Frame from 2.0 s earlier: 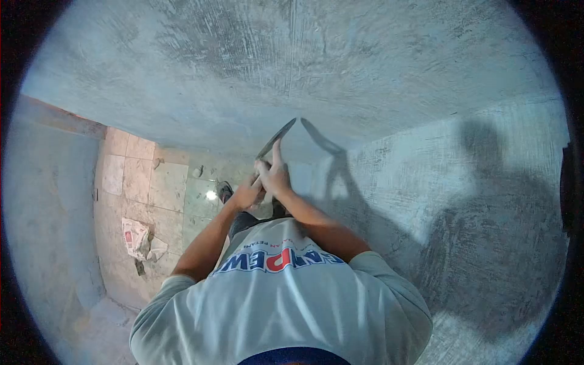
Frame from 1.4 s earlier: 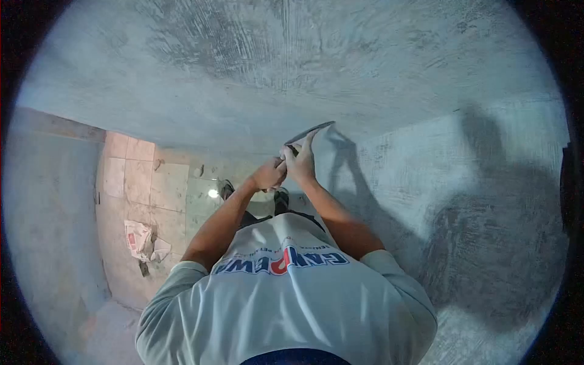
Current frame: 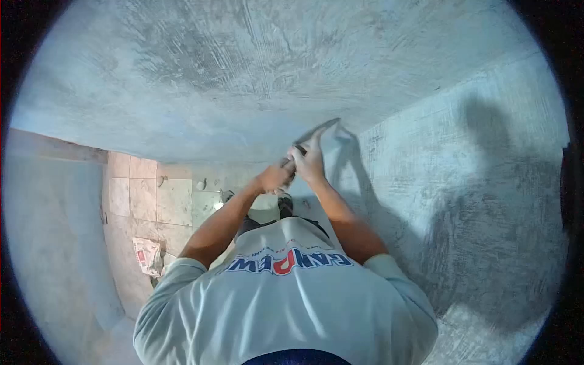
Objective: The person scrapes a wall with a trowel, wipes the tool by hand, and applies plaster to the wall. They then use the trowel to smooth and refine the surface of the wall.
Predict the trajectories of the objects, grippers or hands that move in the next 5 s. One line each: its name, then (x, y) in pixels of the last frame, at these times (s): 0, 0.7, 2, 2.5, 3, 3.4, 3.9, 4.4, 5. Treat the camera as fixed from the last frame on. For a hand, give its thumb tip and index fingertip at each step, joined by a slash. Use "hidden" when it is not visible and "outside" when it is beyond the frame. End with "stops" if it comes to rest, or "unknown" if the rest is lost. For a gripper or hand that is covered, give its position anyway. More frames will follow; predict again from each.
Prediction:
metal trowel with wooden handle: (308, 135) (325, 161) (315, 159) (306, 175) (304, 177) (303, 179) (335, 152) (328, 147) (309, 144)
left hand: (297, 162)/(291, 172) (323, 177)/(329, 208) (279, 176)/(279, 177) (292, 156)/(295, 159) (282, 152)/(288, 153) (276, 159)/(281, 163) (238, 185)/(243, 185) (232, 186)/(238, 185) (261, 179)/(266, 182)
right hand: (294, 147)/(321, 129) (328, 170)/(327, 167) (317, 160)/(315, 151) (310, 176)/(306, 166) (307, 176)/(304, 168) (307, 178)/(304, 172) (331, 146)/(329, 138) (330, 147)/(330, 142) (309, 144)/(307, 139)

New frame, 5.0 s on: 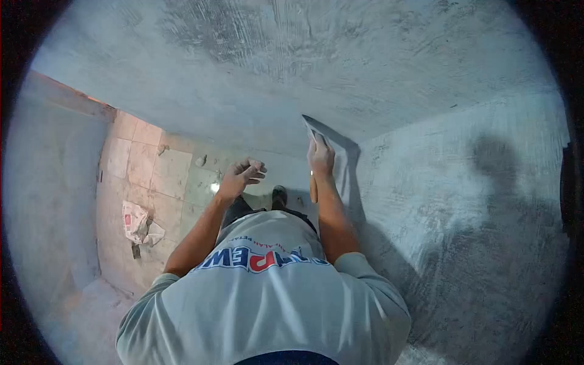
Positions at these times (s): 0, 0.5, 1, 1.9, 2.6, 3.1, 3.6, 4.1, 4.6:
metal trowel with wooden handle: (313, 139) (327, 145) (317, 148) (313, 146) (306, 127) (299, 129) (296, 130) (311, 136) (319, 143)
left hand: (257, 163)/(261, 166) (250, 166)/(255, 168) (243, 168)/(250, 170) (234, 163)/(240, 163) (238, 165)/(246, 165) (242, 163)/(249, 163) (239, 163)/(247, 164) (240, 162)/(248, 161) (246, 159)/(252, 159)
right hand: (314, 139)/(312, 134) (327, 148)/(328, 145) (318, 147)/(319, 142) (314, 147)/(314, 140) (308, 129)/(309, 123) (304, 130)/(305, 126) (299, 132)/(299, 126) (310, 139)/(310, 131) (318, 144)/(320, 137)

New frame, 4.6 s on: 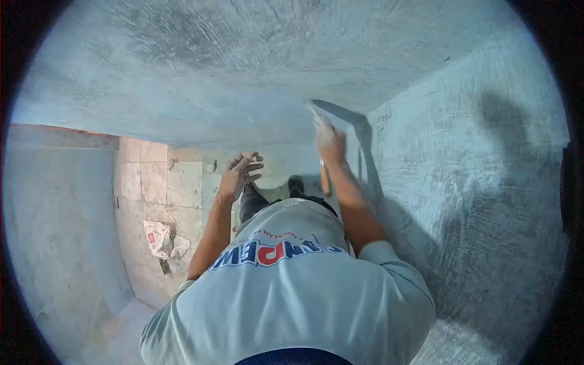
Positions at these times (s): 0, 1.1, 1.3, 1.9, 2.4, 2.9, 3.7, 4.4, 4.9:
metal trowel with wooden handle: (320, 124) (328, 127) (296, 119) (331, 134) (319, 131) (322, 126) (300, 151) (308, 137) (310, 123)
left hand: (249, 155)/(257, 154) (237, 160)/(245, 158) (245, 160)/(254, 159) (253, 155)/(260, 155) (228, 171)/(236, 169) (243, 164)/(251, 163) (282, 129)/(286, 135) (270, 123)/(262, 116) (242, 152)/(252, 150)
right hand: (320, 126)/(320, 119) (326, 124)/(325, 118) (298, 120)/(293, 111) (331, 131)/(332, 129) (318, 126)/(318, 121) (323, 124)/(323, 119) (294, 154)/(294, 146) (325, 133)/(314, 156) (324, 120)/(311, 145)

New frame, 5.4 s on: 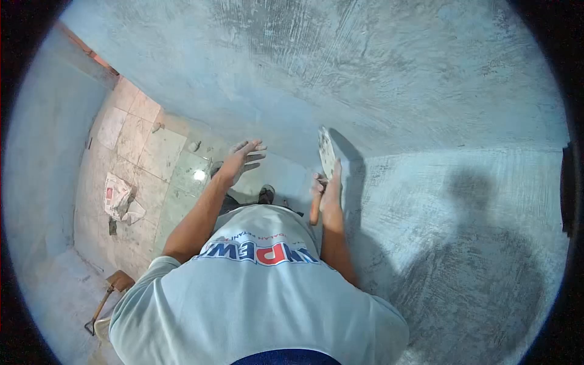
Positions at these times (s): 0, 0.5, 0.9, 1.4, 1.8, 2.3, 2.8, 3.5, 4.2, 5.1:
metal trowel with wooden handle: (327, 158) (323, 157) (322, 152) (314, 143) (311, 144) (324, 160) (322, 159) (320, 152) (318, 138) (309, 140)
left hand: (255, 141)/(260, 143) (248, 153)/(253, 154) (249, 154)/(255, 156) (251, 154)/(256, 157) (257, 150)/(262, 152) (285, 151)/(288, 141) (286, 154)/(288, 141) (281, 153)/(284, 145) (275, 154)/(277, 147) (290, 157)/(295, 151)
right hand: (339, 159)/(320, 162) (318, 167)/(316, 165) (314, 163)/(314, 160) (314, 154)/(310, 154) (312, 161)/(311, 148) (322, 177)/(322, 166) (319, 173)/(318, 159) (317, 170)/(319, 155) (318, 157)/(317, 148) (310, 159)/(310, 146)

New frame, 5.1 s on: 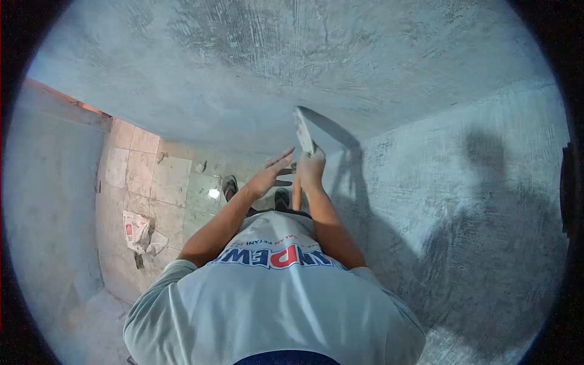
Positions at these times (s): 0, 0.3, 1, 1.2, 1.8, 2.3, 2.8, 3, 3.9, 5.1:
metal trowel with wooden handle: (304, 136) (311, 132) (337, 147) (305, 133) (337, 151) (315, 133) (302, 137) (330, 146) (313, 133) (308, 138)
left hand: (288, 157)/(293, 149) (286, 153)/(284, 140) (282, 150)/(283, 139) (280, 148)/(281, 138) (276, 151)/(277, 142) (276, 148)/(277, 139) (273, 149)/(274, 141) (264, 147)/(266, 139) (265, 149)/(268, 142) (258, 148)/(265, 145)
right hand: (309, 153)/(307, 141) (314, 153)/(315, 139) (334, 163)/(329, 153) (311, 147)/(309, 140) (337, 164)/(334, 148) (318, 152)/(315, 141) (306, 151)/(304, 137) (328, 158)/(324, 148) (313, 152)/(308, 139) (311, 152)/(306, 142)

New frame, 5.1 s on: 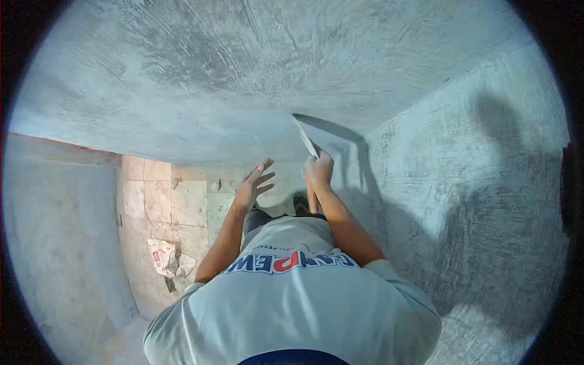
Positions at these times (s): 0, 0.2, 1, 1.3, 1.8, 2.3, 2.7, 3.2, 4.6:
metal trowel with wooden handle: (308, 143) (337, 152) (324, 149) (330, 156) (320, 147) (308, 143) (307, 143) (319, 151) (334, 184)
left hand: (260, 164)/(268, 159) (261, 164)/(270, 159) (261, 170)/(270, 166) (261, 168)/(270, 164) (251, 173)/(261, 168) (256, 176)/(266, 172) (261, 175)/(269, 170) (257, 175)/(265, 168) (259, 145)/(283, 146)
right hand: (314, 157)/(308, 147) (339, 165)/(334, 153) (325, 155)/(321, 147) (334, 170)/(330, 155) (323, 157)/(319, 146) (318, 156)/(315, 146) (316, 157)/(312, 144) (323, 166)/(318, 154) (341, 192)/(337, 193)

